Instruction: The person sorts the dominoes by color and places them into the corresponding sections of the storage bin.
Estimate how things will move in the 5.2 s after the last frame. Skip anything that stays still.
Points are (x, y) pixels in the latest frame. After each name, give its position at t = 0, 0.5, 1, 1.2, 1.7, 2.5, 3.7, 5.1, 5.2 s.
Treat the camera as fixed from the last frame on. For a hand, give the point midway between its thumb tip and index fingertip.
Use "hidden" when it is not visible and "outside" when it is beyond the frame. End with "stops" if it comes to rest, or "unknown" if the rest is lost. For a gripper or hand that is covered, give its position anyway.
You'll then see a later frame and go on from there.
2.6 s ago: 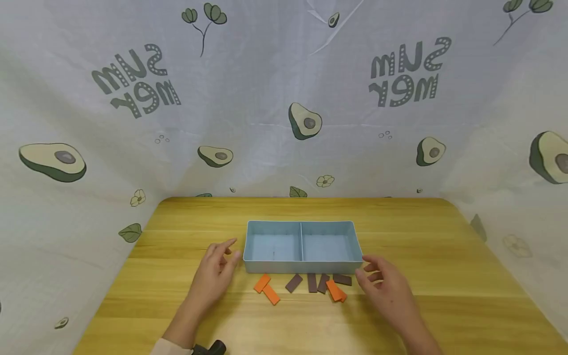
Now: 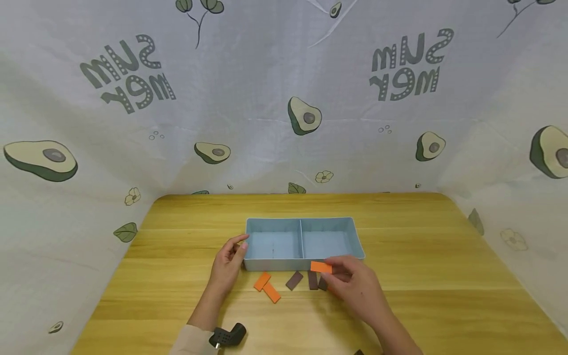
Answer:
orange domino: (321, 267) (274, 237) (261, 230) (259, 231) (264, 236) (257, 234) stops
right hand: (332, 271) (288, 239) (273, 230) (271, 231) (275, 237) (272, 238) (302, 217) (349, 293) (349, 292)

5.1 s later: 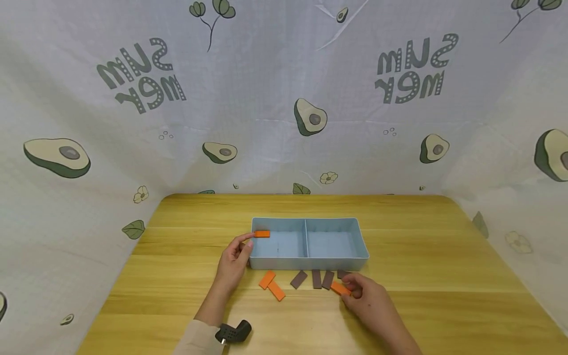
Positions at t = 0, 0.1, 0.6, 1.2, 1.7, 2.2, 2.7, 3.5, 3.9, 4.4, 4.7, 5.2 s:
orange domino: (341, 289) (341, 289) (339, 283) (324, 267) (307, 251) (289, 235) (271, 229) (265, 241) (263, 240) stops
right hand: (353, 292) (354, 292) (353, 284) (338, 266) (322, 252) (305, 236) (283, 230) (280, 239) (278, 238) (275, 238) (271, 241) (269, 241)

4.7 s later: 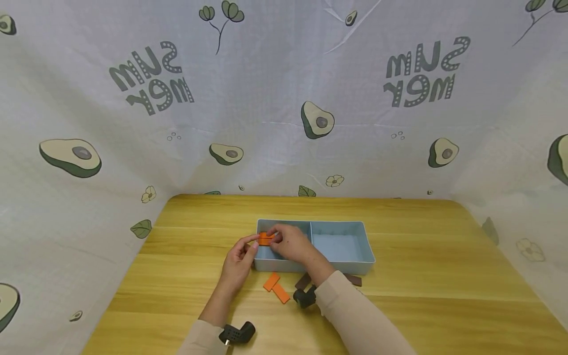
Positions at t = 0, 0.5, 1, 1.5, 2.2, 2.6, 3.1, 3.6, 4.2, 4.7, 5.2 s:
orange domino: (281, 293) (281, 293) (281, 293) (281, 293) (281, 292) (283, 282) (287, 259) (285, 238) (274, 236) (265, 245) (267, 247)
right hand: (277, 243) (275, 243) (285, 235) (291, 292) (293, 297) (296, 283) (302, 260) (301, 238) (288, 235) (277, 244) (280, 246)

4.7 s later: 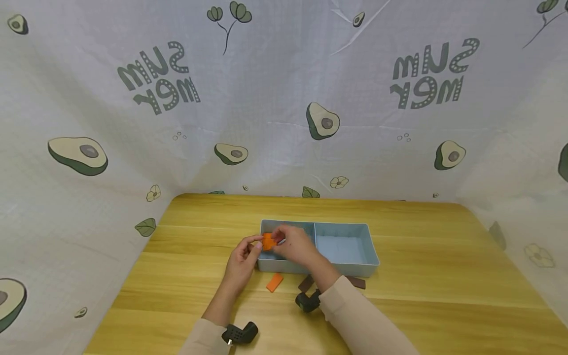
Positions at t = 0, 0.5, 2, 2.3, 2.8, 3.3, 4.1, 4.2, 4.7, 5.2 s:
right hand: (281, 245) (284, 247) (275, 254) (277, 286) (287, 292) (285, 294) (285, 291) (284, 290) (284, 286) (283, 283)

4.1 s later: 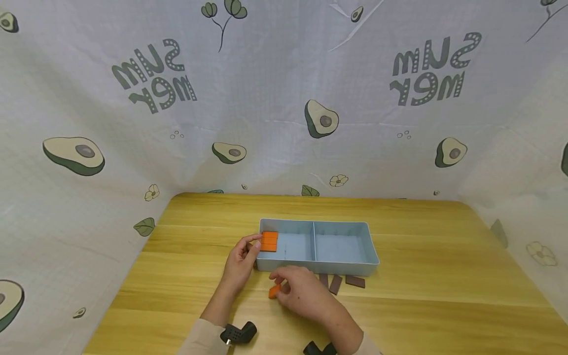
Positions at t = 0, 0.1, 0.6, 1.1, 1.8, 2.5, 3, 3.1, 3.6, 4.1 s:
orange domino: (275, 291) (275, 291) (273, 288) (271, 284) (274, 263) (274, 263) (274, 262) (274, 262) (277, 260) (281, 244)
right hand: (283, 291) (283, 289) (282, 286) (281, 283) (286, 267) (286, 267) (287, 267) (288, 267) (290, 264) (294, 246)

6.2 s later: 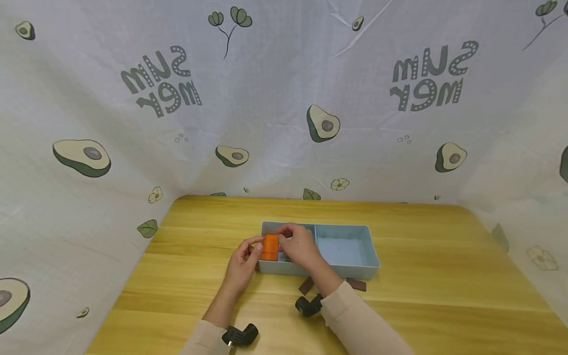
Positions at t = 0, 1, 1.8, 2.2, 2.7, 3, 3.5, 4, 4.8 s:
brown domino: (357, 284) (357, 284) (354, 287) (354, 287) (354, 288) (354, 287) (355, 285) (357, 278) (336, 232)
right hand: (287, 236) (376, 284) (371, 296) (371, 295) (371, 295) (370, 296) (372, 291) (376, 284) (353, 235)

